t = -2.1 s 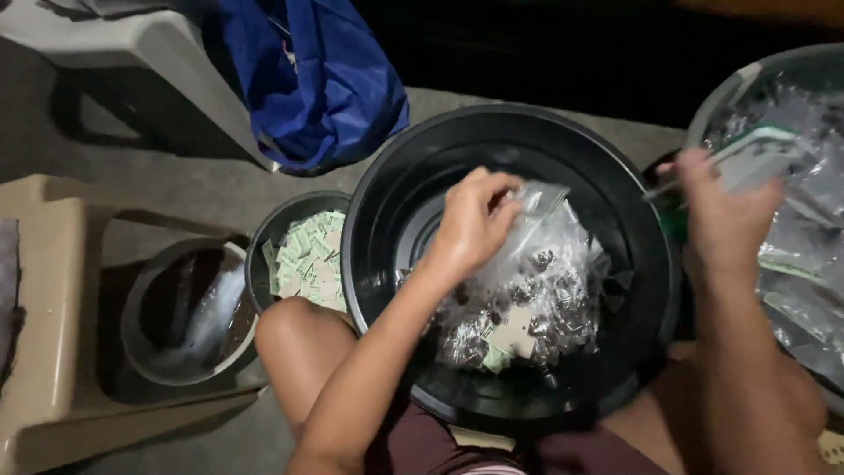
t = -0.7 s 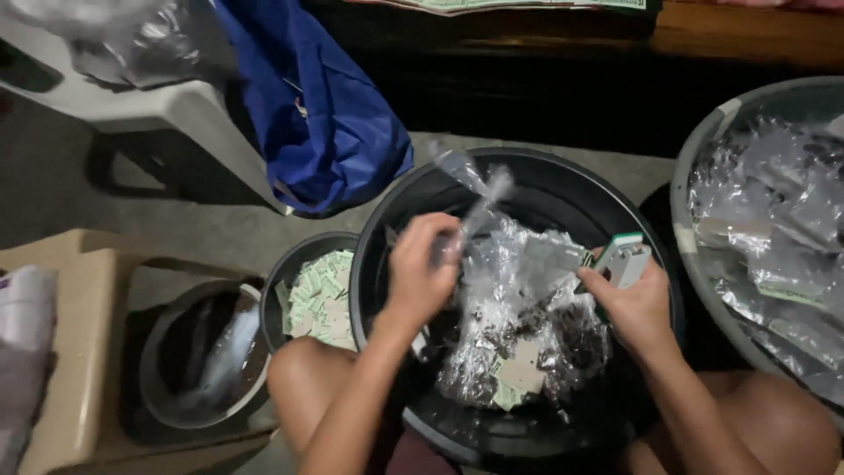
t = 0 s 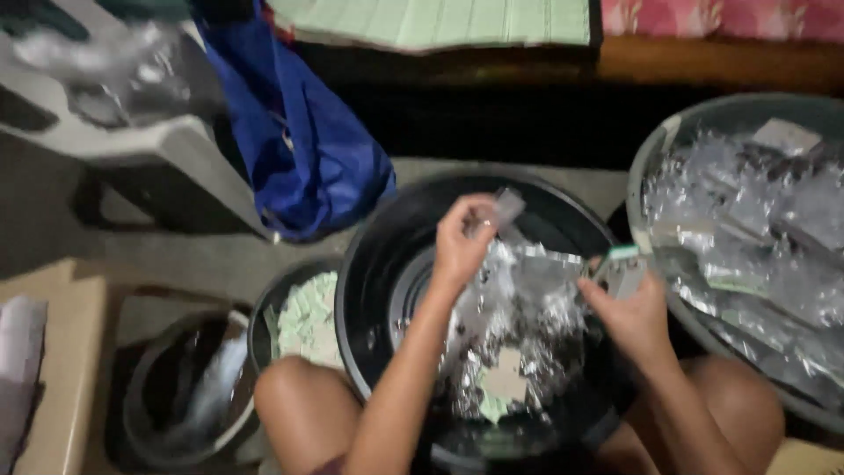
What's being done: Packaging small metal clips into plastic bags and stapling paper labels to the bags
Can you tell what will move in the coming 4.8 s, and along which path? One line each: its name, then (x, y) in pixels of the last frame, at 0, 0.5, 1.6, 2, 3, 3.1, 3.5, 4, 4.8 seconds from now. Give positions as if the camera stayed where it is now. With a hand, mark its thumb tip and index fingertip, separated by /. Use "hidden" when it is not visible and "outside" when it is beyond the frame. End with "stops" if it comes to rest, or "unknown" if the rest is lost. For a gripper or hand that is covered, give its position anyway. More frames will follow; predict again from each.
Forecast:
green and white stapler: (620, 273) (616, 277) (606, 287) (577, 261) (580, 251) (590, 255) (579, 260) (570, 206) (594, 226)
labeled bunch of small plastic bags: (541, 280) (539, 290) (522, 291) (508, 271) (506, 290) (506, 308) (501, 301) (523, 301) (510, 298)
left hand: (492, 222)/(489, 199) (471, 197)/(456, 195) (485, 203)/(492, 184) (509, 220)/(501, 204) (527, 266)/(537, 225) (530, 267)/(545, 258) (509, 270)/(511, 255) (531, 277)/(521, 262) (490, 280)/(479, 266)
right hand: (576, 284)/(593, 266) (574, 290)/(588, 273) (561, 296)/(581, 284) (536, 269)/(555, 256) (526, 270)/(550, 249) (534, 272)/(556, 252) (528, 271)/(551, 255) (546, 195)/(553, 220) (585, 206)/(579, 226)

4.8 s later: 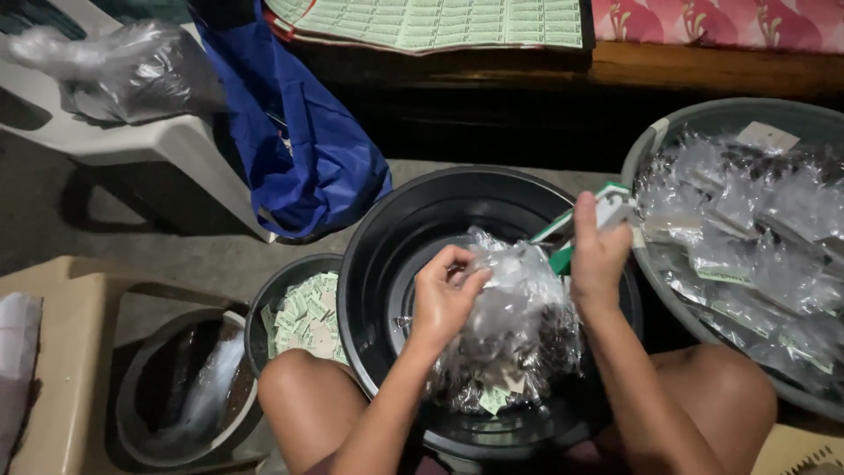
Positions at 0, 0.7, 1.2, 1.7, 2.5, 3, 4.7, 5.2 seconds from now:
green and white stapler: (591, 220) (589, 216) (568, 260) (531, 278) (564, 282) (566, 254) outside (739, 218)
labeled bunch of small plastic bags: (512, 290) (512, 297) (504, 291) (497, 290) (512, 311) (512, 301) (798, 122) hidden
left hand: (492, 272)/(480, 259) (489, 282)/(472, 267) (506, 275)/(474, 255) (485, 281)/(479, 255) (510, 295)/(521, 256) (525, 317)/(527, 297) (515, 391)/(519, 382) (458, 361)/(459, 360)
right hand: (583, 200)/(576, 220) (568, 198)/(564, 216) (524, 276)/(540, 265) (514, 284)/(524, 269) (534, 288)/(546, 283) (539, 284)/(554, 264) outside (759, 239)/(762, 226)

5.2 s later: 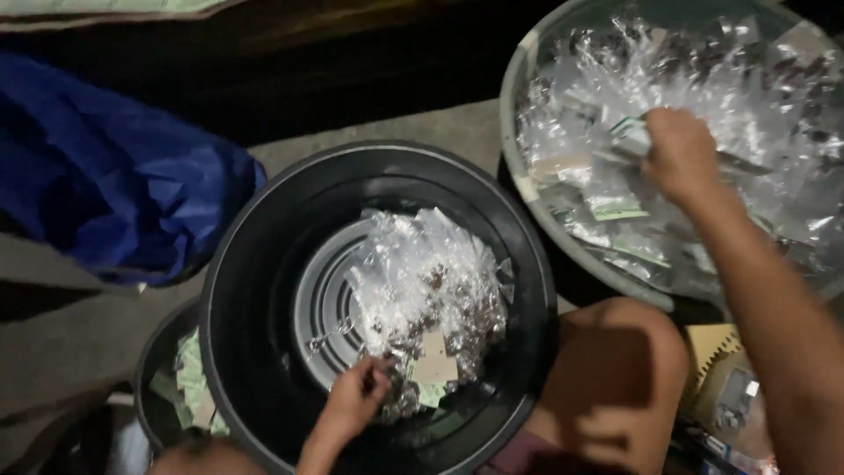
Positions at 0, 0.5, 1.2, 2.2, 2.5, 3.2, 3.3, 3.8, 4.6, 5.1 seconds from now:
green and white stapler: (633, 135) (579, 144) (477, 220) (465, 248) (516, 210) (509, 206) (510, 205) (506, 207) (429, 220) (463, 267)
second labeled bunch of small plastic bags: hidden hidden hidden (427, 256) (456, 220) (449, 221) (450, 223) (447, 219) (371, 255) (389, 344)
left hand: (384, 376)/(386, 373) (392, 362)/(406, 350) (423, 366)/(424, 371) (388, 295)/(376, 298) (411, 326)/(400, 341) (328, 273)/(314, 264) (325, 258)/(324, 256) (347, 246)/(350, 255) (356, 285)/(331, 268) (371, 336)/(375, 343)
right hand: (655, 155)/(656, 139) (527, 157)/(547, 145) (461, 240)/(472, 216) (471, 270)/(459, 241) (487, 220)/(495, 201) (477, 221)/(488, 197) (471, 222)/(489, 202) (475, 231)/(483, 205) (401, 238)/(419, 220) (421, 309)/(431, 278)

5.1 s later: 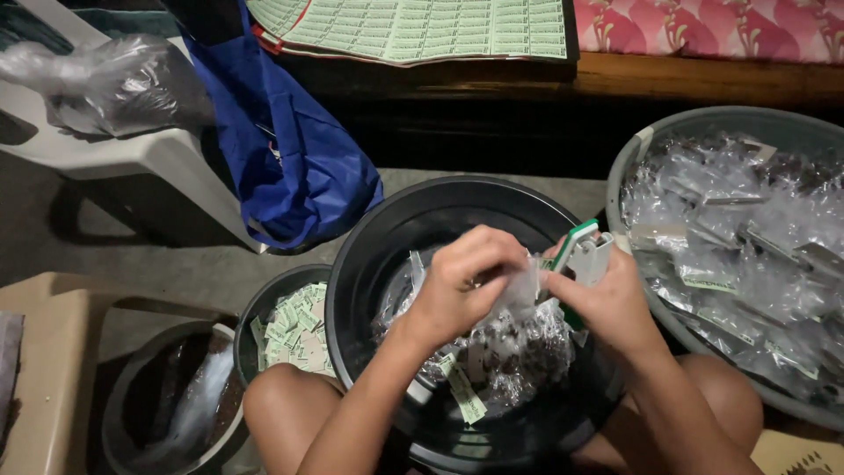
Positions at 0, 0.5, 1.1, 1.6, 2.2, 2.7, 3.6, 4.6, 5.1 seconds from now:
green and white stapler: (580, 257) (610, 255) (581, 264) (599, 248) (570, 256) (517, 235) (569, 244) (582, 266) (602, 257)
second labeled bunch of small plastic bags: (517, 290) (509, 296) (527, 316) (545, 269) (526, 274) (477, 255) (497, 297) (521, 286) (543, 270)
left hand: (517, 270)/(529, 265) (507, 288)/(502, 267) (526, 313)/(519, 302) (440, 259)/(431, 264) (426, 252)/(417, 250) (470, 254)/(456, 246) (479, 282)/(459, 262) (494, 269)/(498, 253) (423, 295)/(424, 291)
right hand: (537, 282)/(551, 262) (598, 235)/(602, 223) (557, 262)/(570, 270) (565, 257)/(585, 257) (544, 266)/(561, 256) (499, 245)/(514, 232) (521, 249)/(538, 235) (555, 278)/(573, 273) (567, 267)/(580, 260)

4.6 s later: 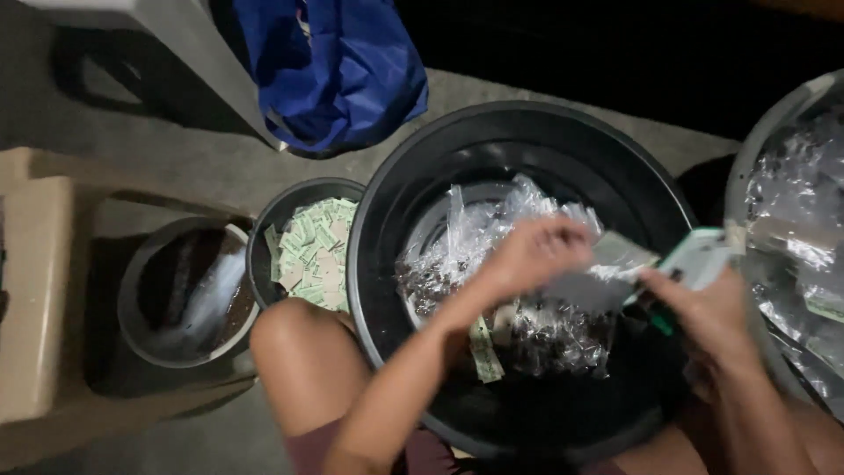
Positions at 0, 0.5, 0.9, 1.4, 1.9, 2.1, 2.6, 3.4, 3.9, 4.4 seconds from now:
green and white stapler: (688, 267) (731, 268) (704, 265) (662, 233) (754, 300) (739, 305) (806, 285) (651, 217) (665, 274) (606, 302)
second labeled bunch of small plastic bags: (600, 274) (635, 261) (609, 262) (589, 246) (616, 340) (607, 366) (623, 334) (589, 323) (568, 300) (563, 299)
left hand: (574, 250)/(585, 230) (461, 239)/(462, 234) (475, 198)/(467, 207) (579, 276)/(559, 262) (660, 321)/(682, 302) (663, 356)/(699, 361) (607, 295)/(611, 278) (601, 303)/(591, 290) (564, 280)/(531, 254) (551, 293)/(545, 260)
right hand: (646, 274)/(670, 270) (673, 268)/(692, 261) (653, 269)/(676, 263) (608, 234)/(637, 228) (652, 295)/(696, 286) (646, 300)/(690, 285) (767, 243)/(724, 250) (625, 192)/(628, 228) (611, 284)/(636, 272) (582, 303)/(604, 292)

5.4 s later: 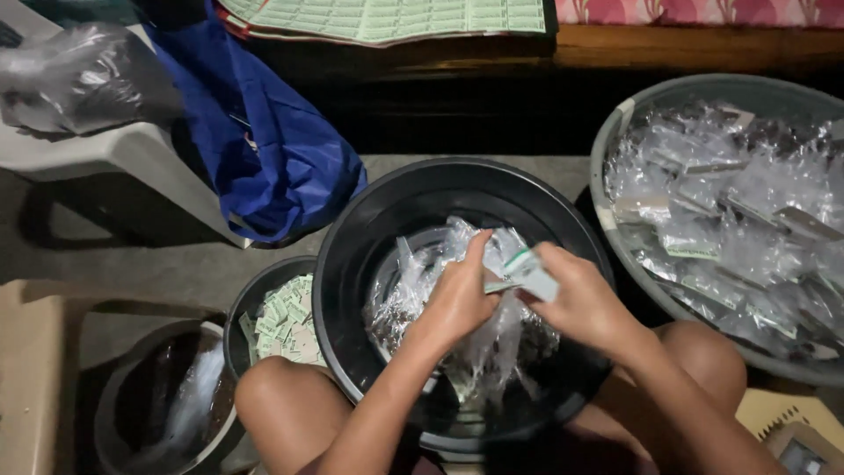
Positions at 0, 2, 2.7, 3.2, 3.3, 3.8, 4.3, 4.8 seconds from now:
green and white stapler: (529, 273) (587, 206) (521, 272) (536, 255) (542, 249) (547, 248) (547, 248) (579, 229)
green paper label: hidden hidden (464, 313) (504, 278) (504, 270) (506, 267) (505, 265) (525, 242)
left hand: (500, 303)/(497, 232) (437, 345)/(445, 333) (467, 311)/(466, 319) (417, 256)/(419, 252) (403, 263)/(402, 263) (413, 293)/(406, 283) (416, 281)/(409, 282) (440, 244)/(435, 248)
right hand: (523, 299)/(527, 264) (558, 216)/(571, 199) (517, 289)/(526, 272) (523, 278)/(527, 255) (527, 270)/(531, 252) (530, 265)/(537, 253) (529, 260)/(536, 251) (551, 241)/(563, 231)

